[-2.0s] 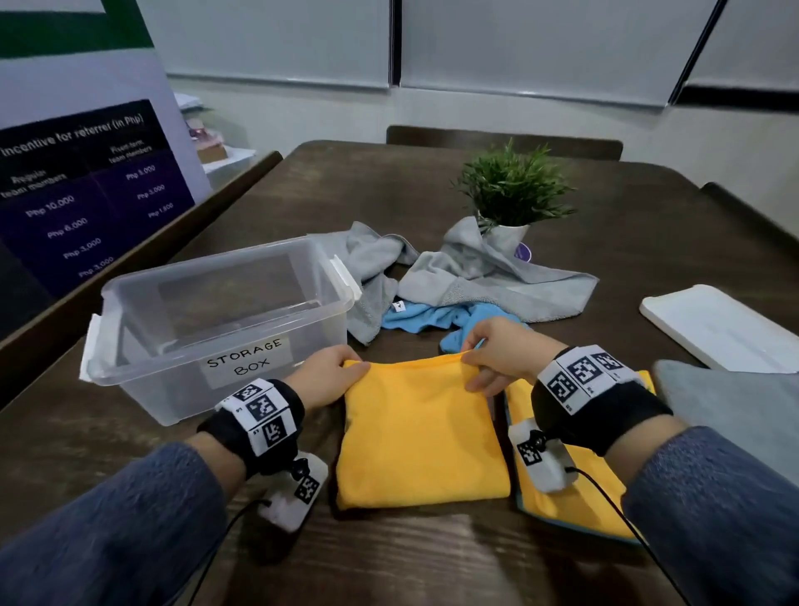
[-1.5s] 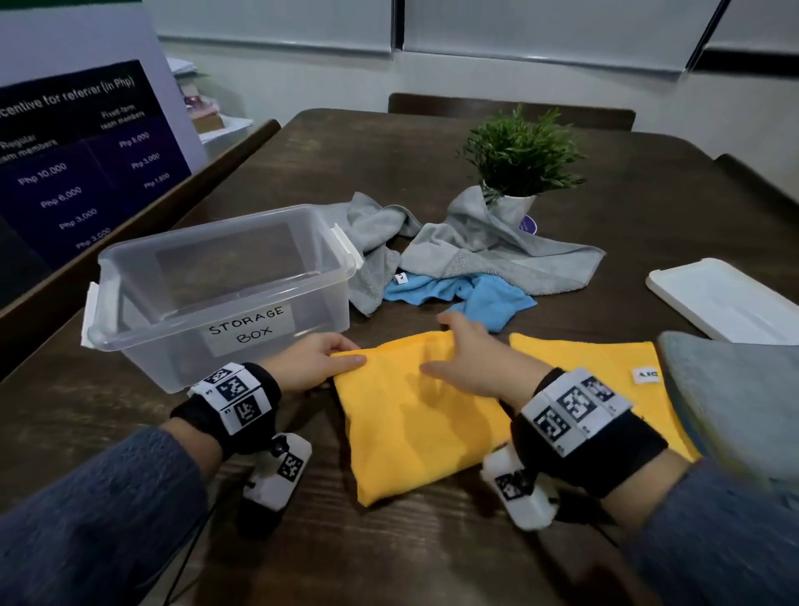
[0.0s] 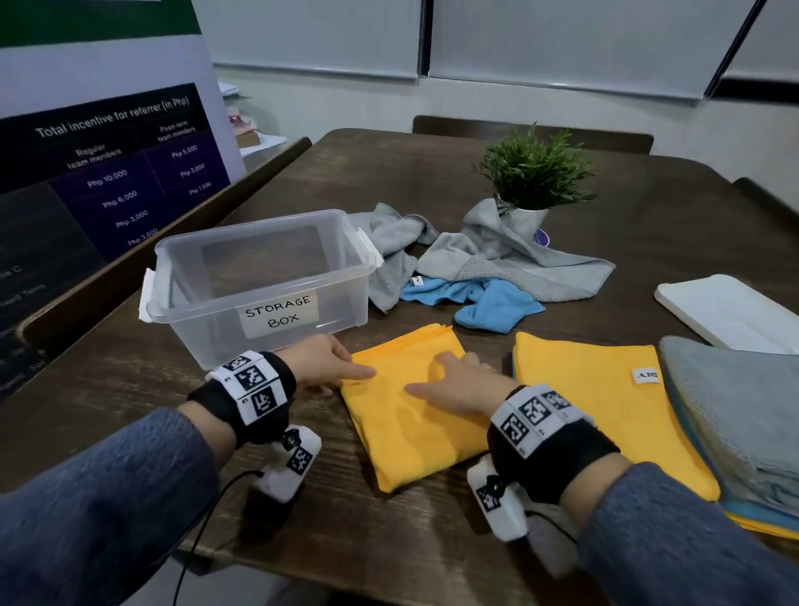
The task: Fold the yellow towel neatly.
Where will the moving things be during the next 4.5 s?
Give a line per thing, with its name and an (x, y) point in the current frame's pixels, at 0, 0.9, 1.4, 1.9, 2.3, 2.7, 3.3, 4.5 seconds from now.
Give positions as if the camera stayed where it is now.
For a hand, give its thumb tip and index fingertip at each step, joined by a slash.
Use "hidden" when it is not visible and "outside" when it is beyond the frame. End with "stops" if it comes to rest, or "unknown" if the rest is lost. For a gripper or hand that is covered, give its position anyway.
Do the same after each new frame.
yellow towel: (412, 410) (406, 385) (409, 387) (406, 382) (398, 378) (415, 386) (444, 358) (585, 404)
left hand: (375, 372)/(352, 367) (352, 333)/(343, 333) (362, 368)/(366, 332) (366, 363)/(350, 329) (385, 430)/(378, 352) (391, 393)/(393, 344) (419, 353)/(422, 312) (583, 436)/(545, 370)
right hand: (406, 386)/(441, 355) (430, 334)/(450, 342) (443, 349)/(461, 353) (411, 358)/(442, 306) (391, 433)/(415, 356) (406, 398)/(449, 370) (464, 358)/(482, 319) (583, 420)/(598, 381)

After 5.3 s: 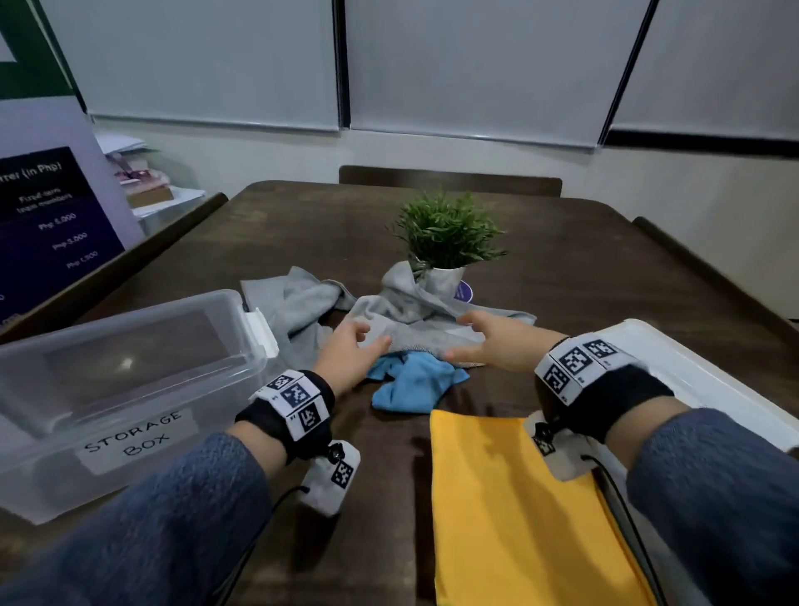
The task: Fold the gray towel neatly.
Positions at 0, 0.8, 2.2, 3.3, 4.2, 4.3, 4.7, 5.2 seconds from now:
gray towel: (418, 319) (415, 308) (301, 400) (314, 422) (377, 381) (380, 374) (333, 295) (313, 375)
left hand: (388, 334)/(368, 326) (397, 284)/(397, 296) (130, 346)/(92, 352) (245, 319)/(217, 293) (304, 409)/(281, 403) (276, 352)/(260, 356) (97, 72)/(96, 100) outside
right hand: (442, 353)/(459, 319) (414, 332)/(420, 309) (442, 330)/(484, 344) (280, 333)/(265, 313) (389, 182)/(410, 185) (421, 166)/(445, 174) (468, 102)/(491, 126) (478, 26)/(523, 69)

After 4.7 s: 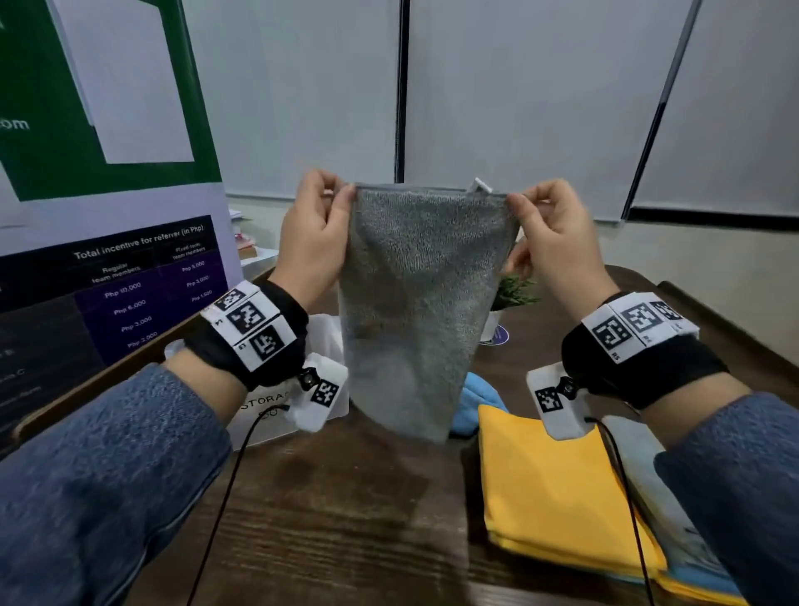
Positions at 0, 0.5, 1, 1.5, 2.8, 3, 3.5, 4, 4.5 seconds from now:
gray towel: (418, 306) (405, 359) (407, 396) (406, 434) (385, 489) (388, 481) (384, 481) (386, 486) (380, 486)
left hand: (350, 183)/(346, 194) (323, 139)/(327, 160) (353, 312)/(349, 318) (363, 416)/(356, 410) (339, 504)/(343, 477) (343, 487)/(352, 457) (339, 510)/(327, 475) (351, 530)/(356, 481) (361, 447)/(357, 427)
right hand: (512, 195)/(524, 206) (518, 172)/(536, 186) (463, 312)/(473, 318) (439, 413)/(451, 411) (446, 500)/(444, 481) (445, 481)/(438, 465) (445, 488)/(431, 474) (450, 503)/(434, 501) (390, 530)/(416, 461)

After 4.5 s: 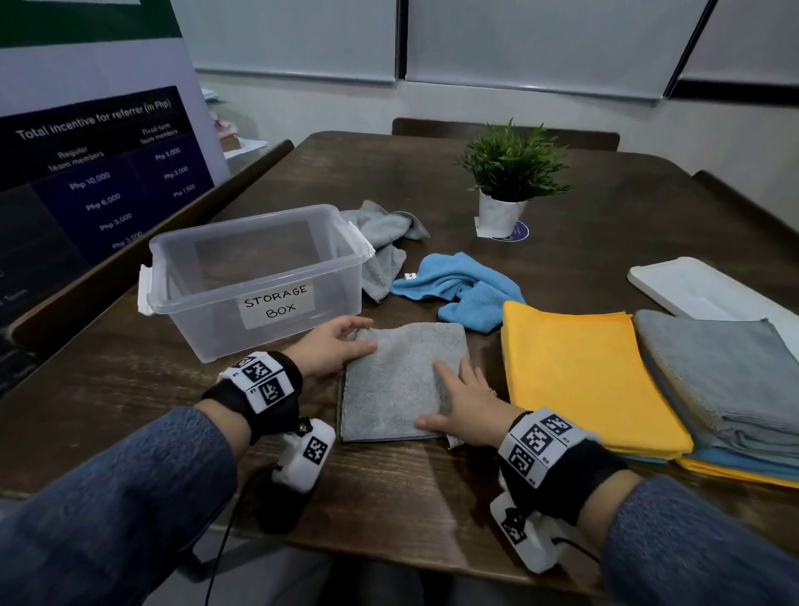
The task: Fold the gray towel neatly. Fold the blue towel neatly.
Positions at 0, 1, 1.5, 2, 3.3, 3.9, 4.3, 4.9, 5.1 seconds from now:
gray towel: (402, 381) (402, 381) (400, 390) (560, 318) (573, 383) stops
blue towel: (462, 285) (462, 285) (462, 285) (462, 285) (462, 285) (472, 273) (467, 240) (404, 303) (405, 296)
left hand: (380, 344)/(373, 324) (372, 396)/(338, 361) (363, 379)/(343, 351) (520, 332)/(509, 268) (456, 271)/(434, 270) (441, 252)/(441, 268) (438, 183)/(432, 185) (409, 191)/(404, 167) (397, 194)/(384, 187)
right hand: (413, 421)/(436, 357) (410, 424)/(439, 365) (421, 418)/(445, 359) (595, 343)/(600, 300) (516, 274)/(534, 260) (476, 280)/(496, 295) (471, 239)/(492, 204) (387, 265)/(418, 218) (425, 233)/(445, 235)

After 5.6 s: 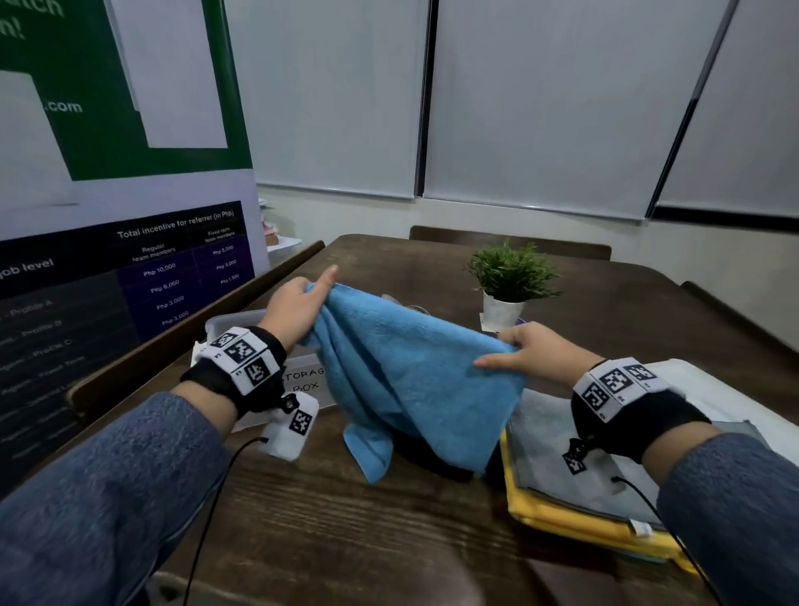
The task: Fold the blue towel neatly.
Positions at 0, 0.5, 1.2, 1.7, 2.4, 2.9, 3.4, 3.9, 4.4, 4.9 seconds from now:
blue towel: (412, 372) (432, 377) (461, 386) (463, 302) (431, 254) (424, 168) (425, 202) (427, 213) (439, 195) (422, 360)
left hand: (338, 265)/(324, 301) (408, 303)/(411, 296) (426, 276)/(455, 301) (463, 256)/(456, 304) (408, 262)/(405, 258) (412, 181)/(389, 167) (406, 189)/(400, 182) (399, 210)/(394, 204) (409, 191)/(405, 186) (368, 422)/(360, 412)
right hand: (470, 365)/(498, 368) (482, 287)/(476, 299) (454, 327)/(464, 306) (477, 272)/(482, 277) (485, 271)/(492, 263) (487, 195)/(486, 174) (491, 209)/(482, 198) (486, 224)/(489, 211) (498, 202)/(503, 199) (467, 448)/(486, 441)

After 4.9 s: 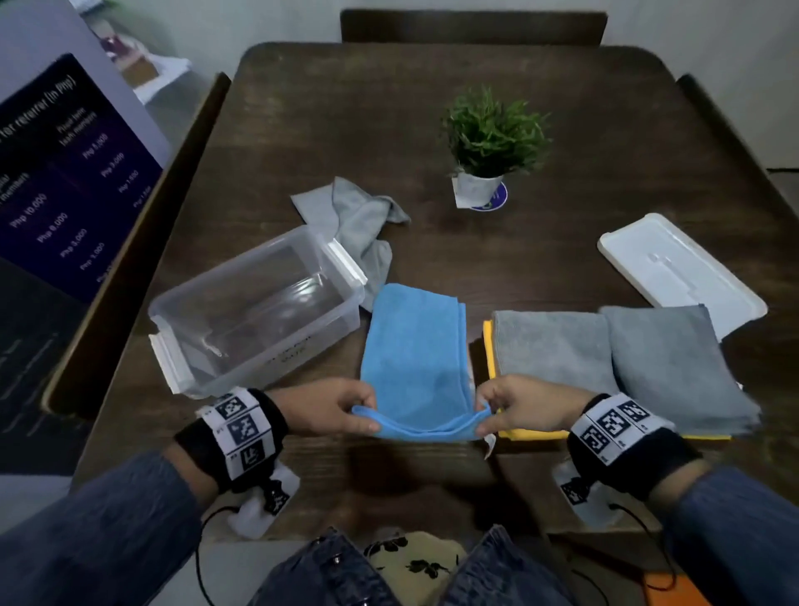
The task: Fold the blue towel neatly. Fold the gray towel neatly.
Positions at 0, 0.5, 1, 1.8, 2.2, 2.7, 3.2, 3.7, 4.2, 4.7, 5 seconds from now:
blue towel: (419, 365) (426, 403) (434, 376) (428, 373) (425, 318) (547, 330) (558, 360) (562, 342) stops
gray towel: (352, 225) (352, 225) (352, 225) (352, 225) (352, 225) (352, 225) (352, 225) (352, 225) (352, 225) (357, 257) (368, 272)
left hand: (377, 430)/(368, 422) (378, 426)/(372, 418) (398, 321)/(395, 315) (416, 368)/(382, 315) (434, 306)/(445, 281) (525, 324)/(533, 285) (540, 402)/(530, 342) (491, 324)/(481, 301) (370, 282)/(355, 276) (359, 286)/(328, 273) (380, 285)/(374, 284)
right hand: (471, 436)/(487, 427) (476, 439)/(484, 431) (484, 341)/(486, 340) (437, 388)/(453, 359) (432, 336)/(437, 339) (572, 335)/(596, 314) (538, 383)/(567, 346) (541, 342)/(563, 329) (385, 302)/(398, 268) (371, 306)/(379, 300) (390, 322)/(400, 320)

